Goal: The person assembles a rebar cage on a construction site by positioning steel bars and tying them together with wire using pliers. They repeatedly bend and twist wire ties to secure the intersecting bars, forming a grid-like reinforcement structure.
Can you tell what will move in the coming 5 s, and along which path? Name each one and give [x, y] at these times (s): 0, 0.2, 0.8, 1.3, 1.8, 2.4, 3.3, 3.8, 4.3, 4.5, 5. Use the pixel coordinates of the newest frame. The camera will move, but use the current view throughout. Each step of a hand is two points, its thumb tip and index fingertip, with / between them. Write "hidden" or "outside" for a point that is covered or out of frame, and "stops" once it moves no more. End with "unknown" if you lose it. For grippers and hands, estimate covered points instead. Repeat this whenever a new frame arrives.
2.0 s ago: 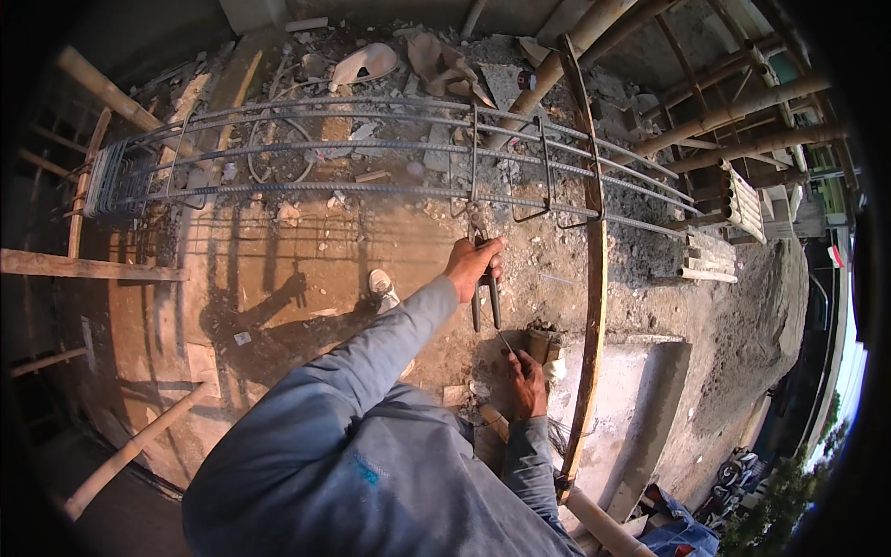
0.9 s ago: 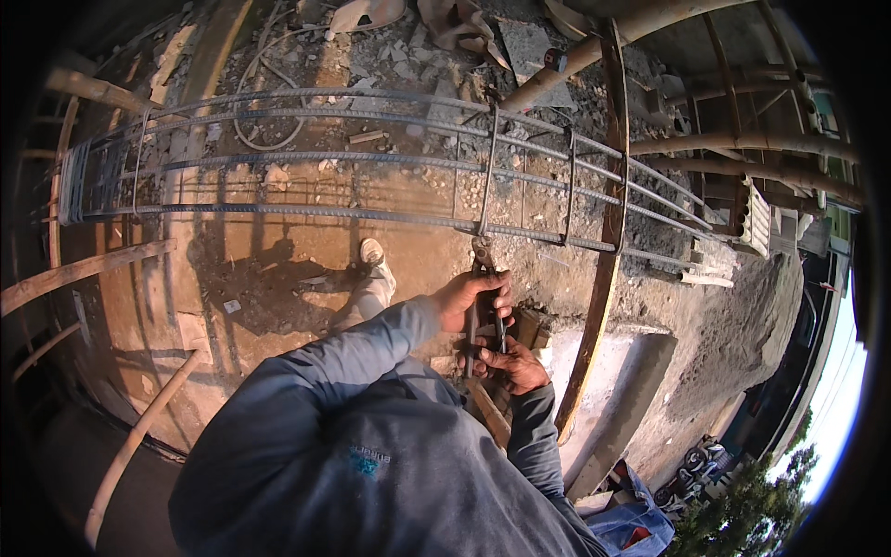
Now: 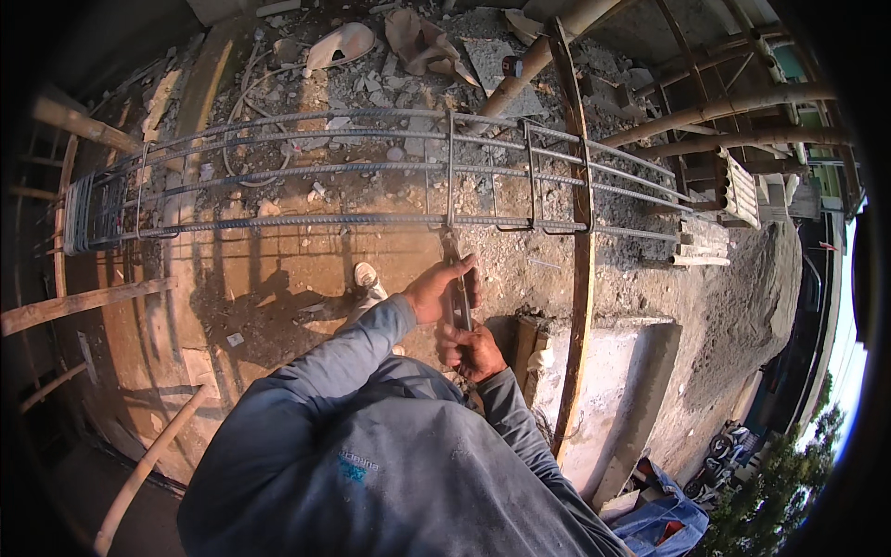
steel tying pliers: [458, 283] [454, 285] [429, 313] [338, 377] [301, 358] [96, 258] [130, 244] stops
rectangular steel stirrup: [141, 191] [141, 191] [141, 191] [141, 191] [141, 191] [141, 191] [150, 180] [264, 157] [359, 156] [364, 157] [367, 165]
thin tie wire: [464, 327] [460, 329] [442, 351] [403, 420] [404, 333] [374, 242] [469, 273] [498, 279] [532, 249] [524, 228] [551, 241]
left hand: [473, 251]/[470, 276] [476, 252]/[469, 276] [409, 273]/[426, 285] [328, 355]/[342, 362] [298, 352]/[313, 340] [71, 262]/[76, 239] [155, 188]/[151, 180] [271, 170]/[267, 162] [370, 165]/[363, 156] [369, 159]/[362, 154] [356, 121]/[349, 112]
right hand: [458, 326]/[447, 326] [444, 327]/[435, 328] [454, 349]/[430, 342] [443, 442]/[417, 420] [447, 366]/[450, 342] [387, 266]/[393, 240] [490, 303]/[498, 284] [493, 298]/[497, 282] [526, 262]/[516, 250] [534, 245]/[522, 232] [584, 246]/[584, 230]

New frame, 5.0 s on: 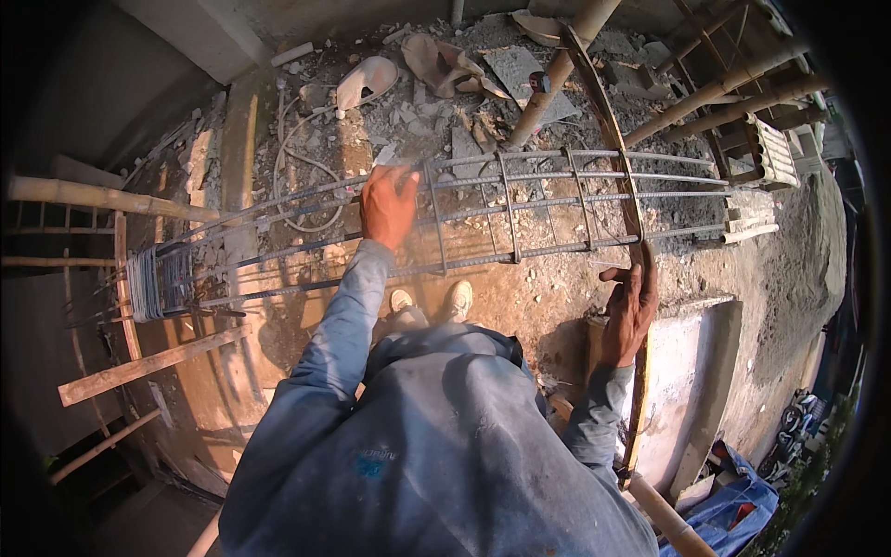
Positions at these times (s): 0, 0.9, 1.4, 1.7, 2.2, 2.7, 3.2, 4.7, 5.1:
thin tie wire: [608, 265] [564, 277] [569, 314] [523, 375] [514, 287] [500, 196] [443, 214] [494, 186] [431, 174]
left hand: [415, 178]/[405, 169] [459, 179]/[480, 194] [335, 132]/[360, 134] [270, 85]/[286, 84] [319, 128]/[335, 139] [473, 180]/[475, 173] [424, 167]/[420, 166] [418, 170]/[414, 170] [415, 171]/[395, 172]
right hand: [637, 267]/[635, 248] [536, 306]/[536, 279] [548, 332]/[551, 325] [507, 392]/[501, 376] [594, 418]/[592, 411] [508, 199]/[501, 205] [434, 225]/[446, 224] [498, 186]/[513, 185] [446, 177]/[454, 177]

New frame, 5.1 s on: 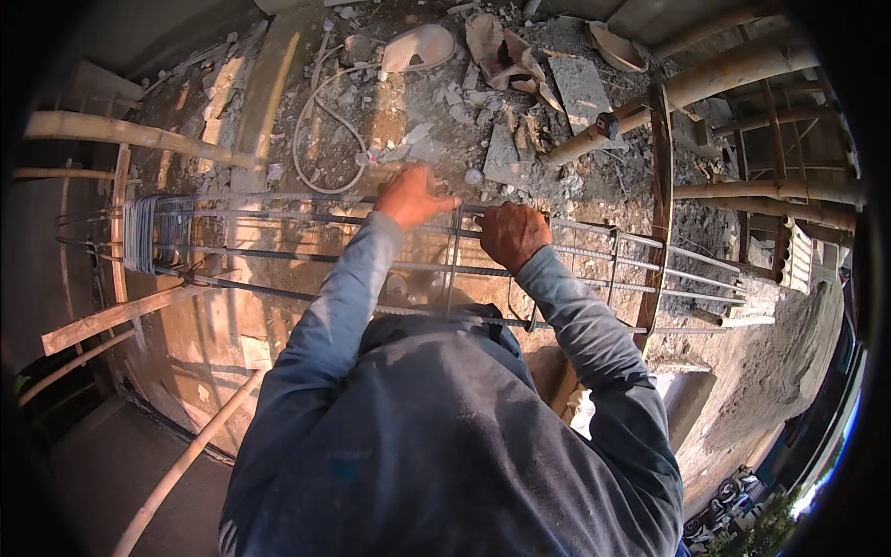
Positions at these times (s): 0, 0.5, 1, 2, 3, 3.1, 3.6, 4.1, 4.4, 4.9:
thin tie wire: [471, 212] [463, 212] [464, 206] [464, 199] [460, 179] [461, 174] [464, 179] [464, 185] [461, 194] [459, 210]
left hand: [455, 201]/[431, 191] [458, 205]/[436, 207] [454, 203]/[442, 172] [455, 204]/[453, 194] [448, 202]/[459, 195] [449, 196]/[465, 192] [451, 191]/[458, 172] [430, 188]/[449, 177] [435, 196]/[447, 183] [442, 220]/[440, 212]
right hand: [486, 221]/[495, 222] [477, 230]/[484, 238] [478, 227]/[483, 228] [477, 220]/[480, 222] [462, 178]/[462, 161] [457, 172]/[450, 153] [485, 196]/[478, 175] [489, 205]/[477, 200] [484, 204]/[481, 202] [469, 216]/[464, 217]

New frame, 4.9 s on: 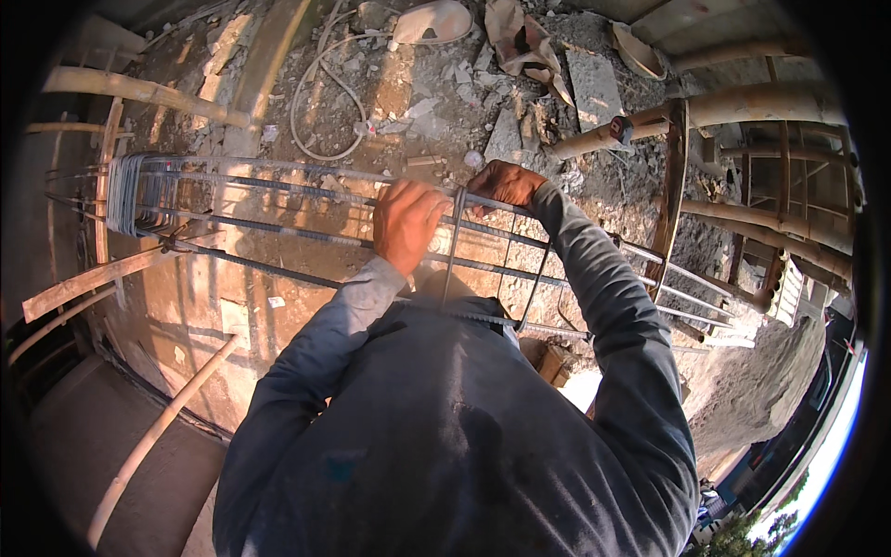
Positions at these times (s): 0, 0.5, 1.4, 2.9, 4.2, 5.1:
thin tie wire: [459, 196] [459, 197] [458, 178] [464, 205] [467, 180] [464, 190]
left hand: [441, 206]/[440, 197] [444, 210]/[432, 208] [444, 202]/[436, 205] [459, 189]/[454, 183] [449, 187]/[418, 133] [298, 230]/[282, 178]
right hand: [469, 204]/[464, 204] [472, 200]/[469, 198] [470, 149]/[452, 133] [469, 236]/[474, 234] [485, 176]/[489, 172] [535, 272]/[546, 242]

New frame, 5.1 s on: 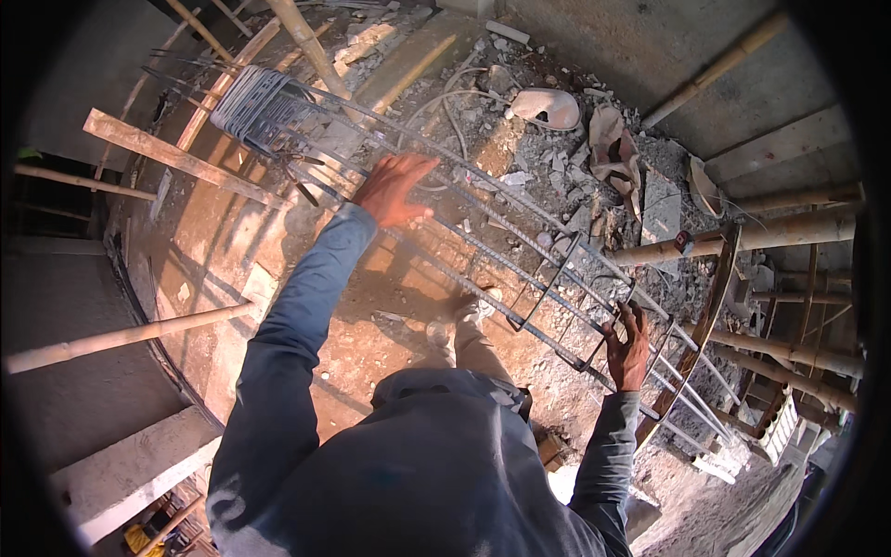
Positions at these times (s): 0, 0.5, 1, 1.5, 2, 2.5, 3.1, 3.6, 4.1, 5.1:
steel tying pliers: [299, 174] [299, 174] [299, 174] [287, 170] [292, 176] [317, 167] [605, 222] [611, 203] [596, 217] [598, 212]
left hand: [423, 213]/[436, 161] [404, 203]/[413, 164] [396, 208]/[397, 175] [318, 167]/[293, 159] [285, 161]/[280, 167] [281, 158]/[290, 160] [604, 226]/[578, 224] [576, 263]/[556, 256] [571, 261]/[563, 257] [574, 265]/[566, 263]
right hand: [608, 324]/[622, 303] [586, 329]/[615, 298] [578, 332]/[606, 302] [600, 315]/[626, 286] [552, 279]/[559, 257] [411, 309]/[452, 230] [537, 285]/[559, 247] [635, 201]/[629, 190] [619, 202]/[602, 190] [613, 192]/[593, 193]

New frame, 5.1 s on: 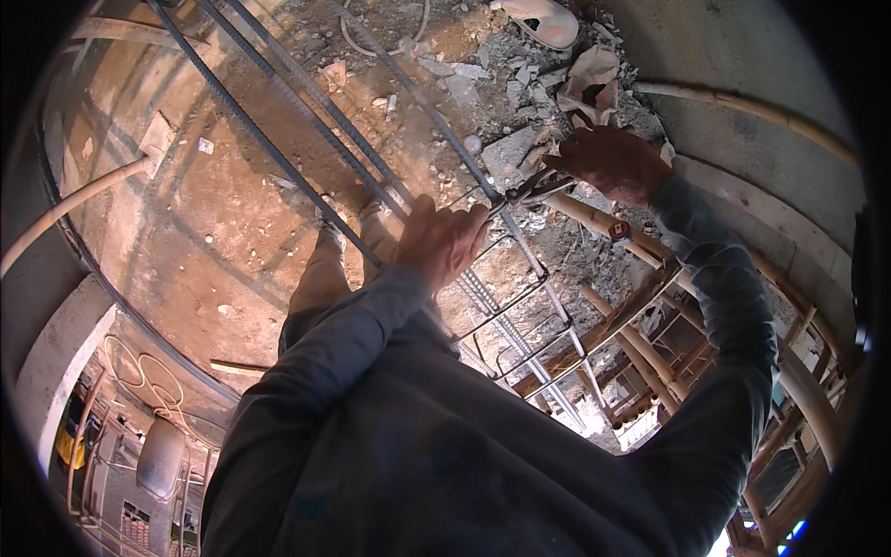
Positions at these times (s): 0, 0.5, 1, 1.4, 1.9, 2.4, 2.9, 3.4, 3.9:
steel tying pliers: [543, 182] [538, 171] [541, 176] [549, 180] [568, 225] [553, 245] [562, 211] [561, 240] [572, 208]
thin tie wire: [503, 203] [500, 197] [503, 199] [501, 198] [494, 196] [495, 197] [487, 200] [484, 199] [494, 198]
left hand: [484, 226]/[475, 219] [485, 224]/[478, 214] [488, 222]/[479, 215] [485, 224]/[479, 214] [484, 233]/[487, 208] [486, 233]/[492, 209] [490, 231]/[493, 205] [493, 229]/[492, 205] [488, 219]/[487, 201]
right hand: [575, 166]/[549, 154] [578, 179]/[552, 150] [588, 167]/[554, 143] [600, 182]/[583, 168] [567, 243]/[580, 243] [542, 271]/[556, 268] [594, 235]/[608, 209] [589, 229]/[586, 269] [613, 241]/[619, 206]

